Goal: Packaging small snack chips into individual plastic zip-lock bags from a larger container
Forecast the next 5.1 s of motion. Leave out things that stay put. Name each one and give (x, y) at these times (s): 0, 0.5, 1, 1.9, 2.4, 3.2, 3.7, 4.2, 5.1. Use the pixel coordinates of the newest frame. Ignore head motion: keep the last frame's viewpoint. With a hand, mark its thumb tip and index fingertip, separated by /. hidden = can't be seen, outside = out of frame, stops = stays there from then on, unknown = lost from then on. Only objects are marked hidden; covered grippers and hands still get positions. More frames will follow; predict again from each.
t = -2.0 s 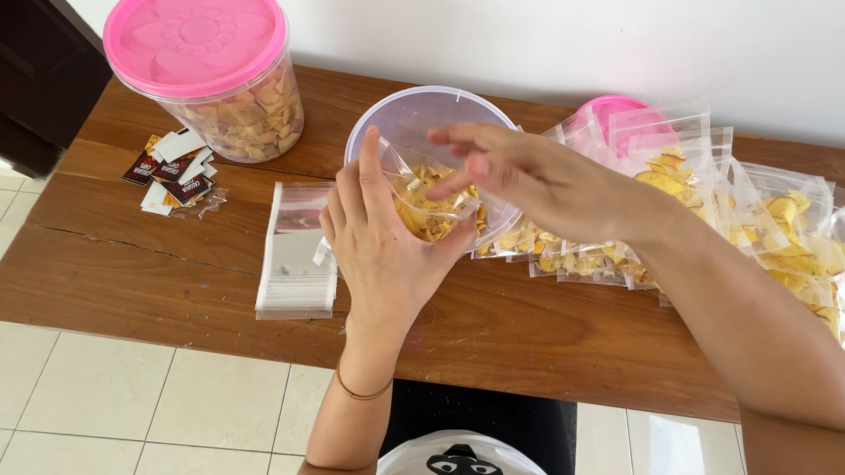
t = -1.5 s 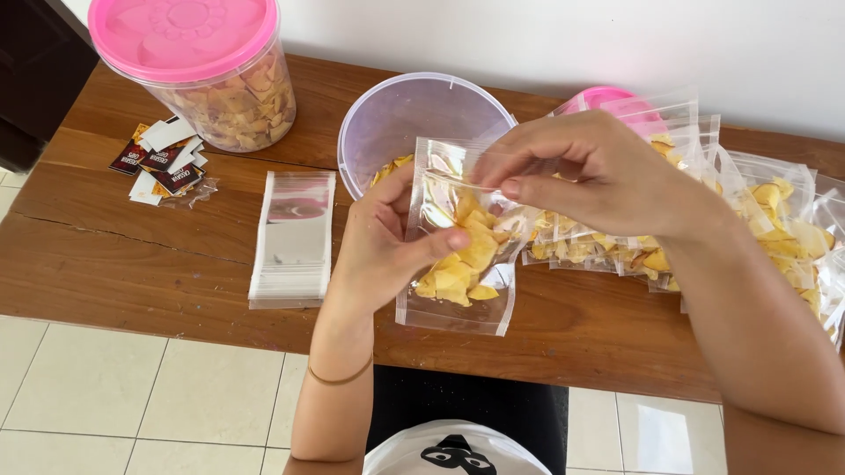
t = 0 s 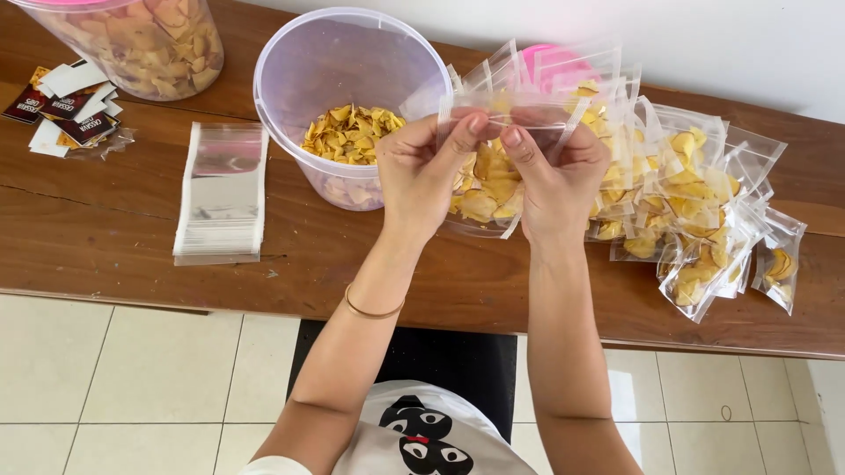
clear zip-lock bag filled with chips: (491, 172) (499, 188) (478, 184) (488, 143) (467, 196) (477, 182) (497, 190) (507, 188) (375, 233)
left hand: (488, 117)/(490, 111) (507, 136)/(503, 134) (464, 128)/(484, 134) (500, 173)/(501, 132) (468, 151)/(475, 151) (482, 147)/(489, 154) (472, 141)/(497, 164) (511, 147)/(519, 160) (311, 129)/(359, 132)
right hand: (505, 124)/(515, 110) (514, 138)/(513, 140) (530, 145)/(506, 157) (481, 196)/(478, 156) (491, 164)/(533, 127) (531, 150)/(502, 164) (574, 151)/(532, 157) (559, 150)/(527, 162) (423, 235)/(416, 253)

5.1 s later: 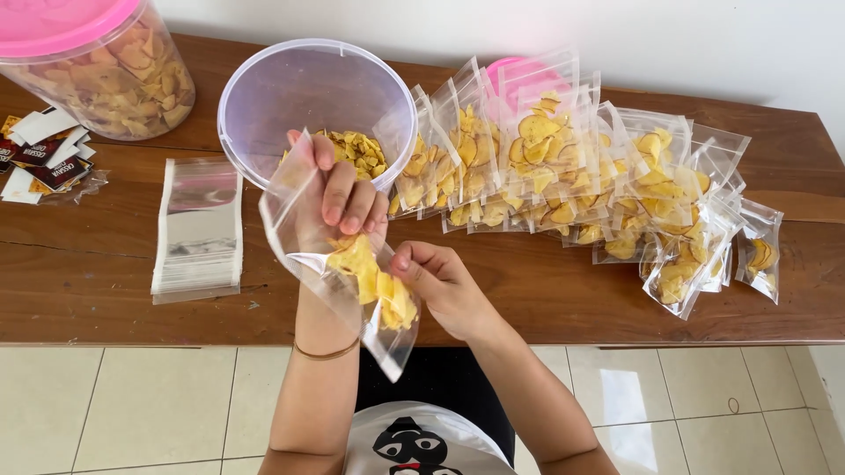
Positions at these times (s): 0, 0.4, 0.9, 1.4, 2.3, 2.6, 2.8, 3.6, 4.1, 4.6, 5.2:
clear zip-lock bag filled with chips: (346, 261) (443, 265) (486, 127) (410, 145) (413, 153) stops
clear plastic zip-lock bag: (199, 227) (199, 227) (199, 227) (199, 227) (199, 227) (199, 227) (199, 227) (181, 211) (186, 219) (195, 223) outside
left hand: (271, 164)/(319, 164) (116, 136)/(181, 141) (464, 256)/(423, 208) (457, 250)/(420, 202) (255, 200)/(131, 179) (250, 210)/(137, 172) (249, 213)/(134, 174) (222, 209)/(108, 177) (204, 209)/(176, 221) (176, 211)/(177, 226) outside
right hand: (397, 259)/(392, 277) (509, 261)/(507, 268) (511, 141)/(522, 158) (438, 148)/(449, 170) (323, 306)/(327, 306) (324, 316)/(326, 316) (322, 315)/(324, 315) (320, 311)/(323, 313) (208, 225)/(204, 217) (221, 228)/(221, 206) (183, 246)/(172, 232)

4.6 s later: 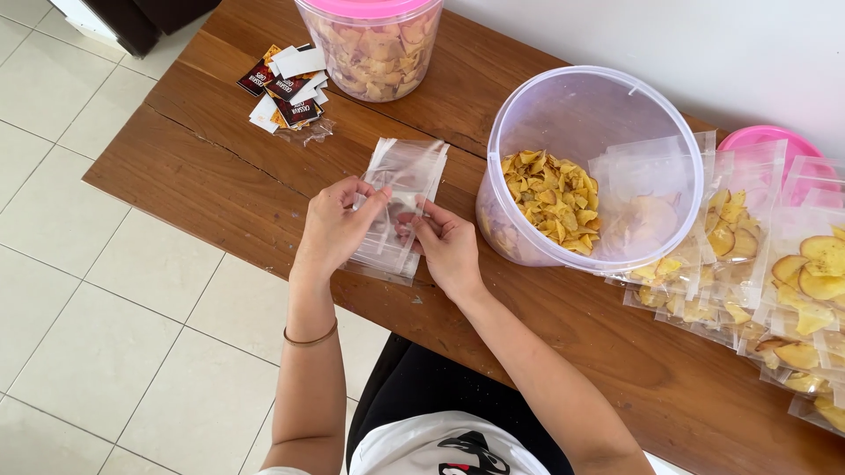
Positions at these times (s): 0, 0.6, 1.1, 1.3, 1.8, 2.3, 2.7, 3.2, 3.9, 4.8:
clear plastic zip-lock bag: (393, 207) (261, 189) (773, 425) outside (695, 419) (690, 423) (734, 456) outside (817, 246) outside
left hand: (388, 195)/(377, 204) (204, 190)/(280, 196) outside/(709, 470) outside (735, 450)/(677, 444) (715, 452)/(677, 456) outside (783, 302)/outside (740, 260)/(790, 210) (770, 346)/(779, 225)
right hand: (413, 220)/(416, 196) (421, 260)/(421, 246) outside/(801, 467) outside (690, 456)/(697, 410) (678, 448)/(687, 412) outside/(727, 473) (753, 293)/(839, 266) (796, 275)/(795, 247) outside

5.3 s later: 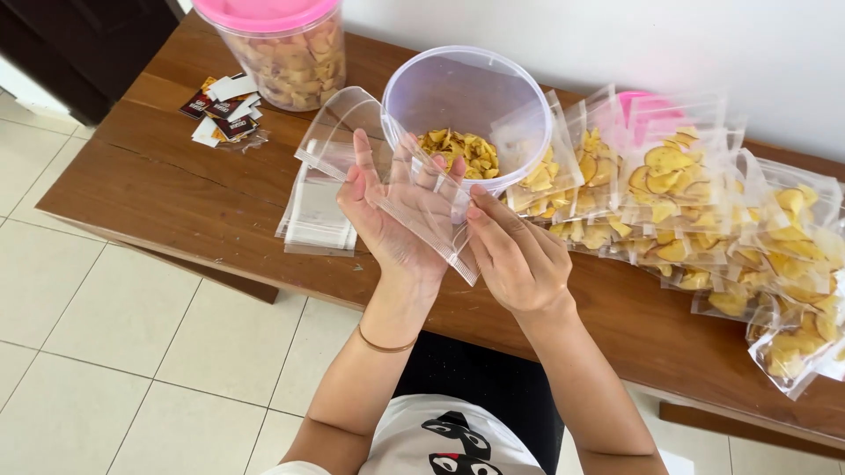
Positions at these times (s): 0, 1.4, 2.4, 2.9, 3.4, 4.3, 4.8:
clear plastic zip-lock bag: (389, 185) (386, 206) (386, 222) (350, 189) (401, 215) (435, 223) (401, 204)
left hand: (359, 167)/(367, 134) (448, 226)/(425, 194) (424, 266)/(419, 224) (377, 194)/(336, 143) (427, 225)/(385, 172) (461, 228)/(430, 181) (410, 222)/(389, 169)
right hand: (469, 212)/(472, 210) (444, 234)/(441, 231) (407, 247)/(441, 236) (482, 117)/(490, 112) (471, 128)/(469, 141) (461, 170)/(458, 161) (463, 139)/(466, 136)

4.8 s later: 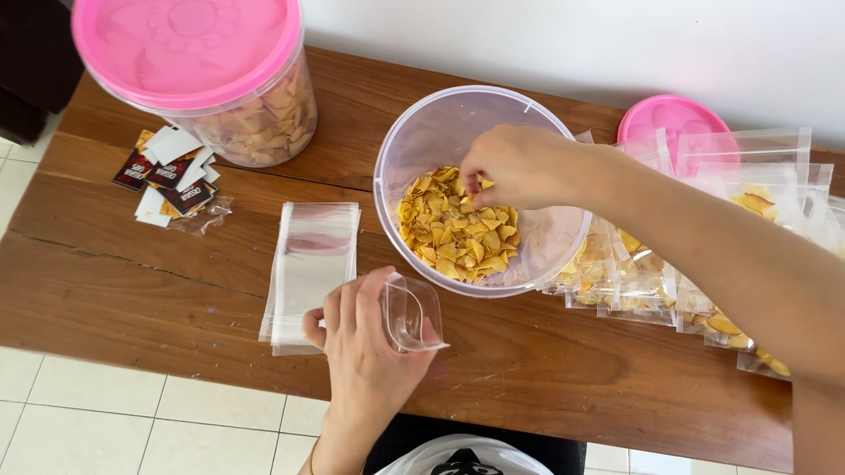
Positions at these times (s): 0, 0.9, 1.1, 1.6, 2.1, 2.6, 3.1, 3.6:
pinch of yellow chips: (482, 186) (442, 275) (424, 305) (423, 301) (423, 311) (417, 331) hidden hidden
left hand: (424, 329)/(391, 275) (461, 309)/(388, 280) (456, 311)/(390, 280) (466, 315)/(386, 282) (457, 313)/(374, 280) (443, 311)/(377, 283) (450, 317)/(380, 281) (462, 328)/(404, 281)
right hand: (474, 207)/(477, 199) (444, 288)/(456, 272) (423, 316)/(434, 308) (427, 310)/(436, 300) (423, 318)/(439, 317) (426, 336)/(431, 327) (477, 164)/(473, 167) (471, 174)/(468, 184)

